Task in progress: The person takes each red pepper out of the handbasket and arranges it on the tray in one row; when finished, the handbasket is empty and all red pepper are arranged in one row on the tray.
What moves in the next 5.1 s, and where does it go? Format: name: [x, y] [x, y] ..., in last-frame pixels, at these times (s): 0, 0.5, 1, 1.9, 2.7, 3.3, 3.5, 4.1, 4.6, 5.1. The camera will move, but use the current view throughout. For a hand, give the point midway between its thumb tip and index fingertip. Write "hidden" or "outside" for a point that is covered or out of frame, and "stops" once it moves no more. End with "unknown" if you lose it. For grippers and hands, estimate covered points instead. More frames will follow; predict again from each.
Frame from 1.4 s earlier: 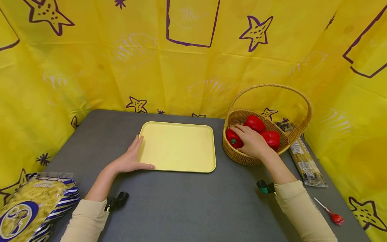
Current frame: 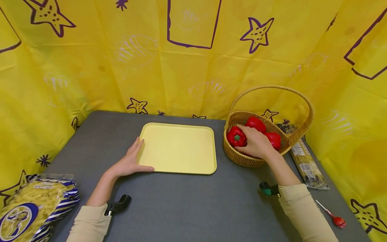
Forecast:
red bell pepper: [236, 136] [241, 133] [240, 130] [223, 130] [200, 135] [186, 139] [181, 139] [170, 138] [163, 138] [156, 135]
right hand: [235, 138] [238, 133] [240, 129] [223, 129] [200, 134] [186, 137] [182, 137] [170, 135] [163, 134] [156, 132]

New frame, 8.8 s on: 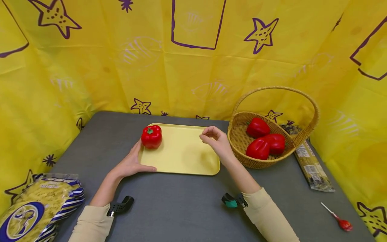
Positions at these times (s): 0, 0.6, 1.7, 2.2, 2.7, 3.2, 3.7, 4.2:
red bell pepper: [258, 149] [258, 149] [256, 149] [256, 149] [256, 149] [250, 141] [244, 141] [244, 141]
right hand: [199, 136] [220, 140] [249, 147] [249, 150] [251, 150] [245, 142] [242, 140] [240, 142]

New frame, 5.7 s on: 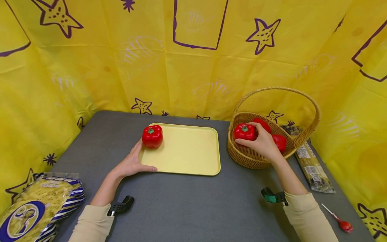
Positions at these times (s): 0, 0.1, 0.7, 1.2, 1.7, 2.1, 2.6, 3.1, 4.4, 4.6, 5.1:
red bell pepper: [244, 133] [243, 132] [230, 129] [215, 133] [206, 137] [198, 138] [188, 138] [183, 138] [173, 137] stops
right hand: [242, 132] [242, 131] [227, 128] [212, 132] [202, 135] [194, 136] [184, 136] [178, 135] [169, 134] stops

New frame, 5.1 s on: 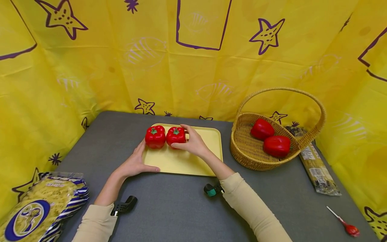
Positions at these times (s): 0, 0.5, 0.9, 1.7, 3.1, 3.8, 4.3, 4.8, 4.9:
right hand: [173, 134] [179, 133] [186, 134] [215, 131] [253, 119] [257, 119] [258, 123] stops

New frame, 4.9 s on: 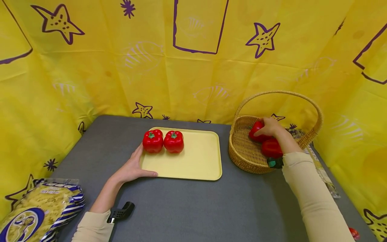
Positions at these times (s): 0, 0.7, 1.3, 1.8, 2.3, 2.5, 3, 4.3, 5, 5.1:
red bell pepper: [259, 131] [258, 130] [255, 130] [252, 133] [249, 137] [248, 137] [247, 138] [223, 139] [213, 143] [212, 144]
right hand: [256, 127] [256, 127] [254, 125] [253, 127] [251, 132] [251, 133] [249, 135] [224, 136] [214, 140] [212, 141]

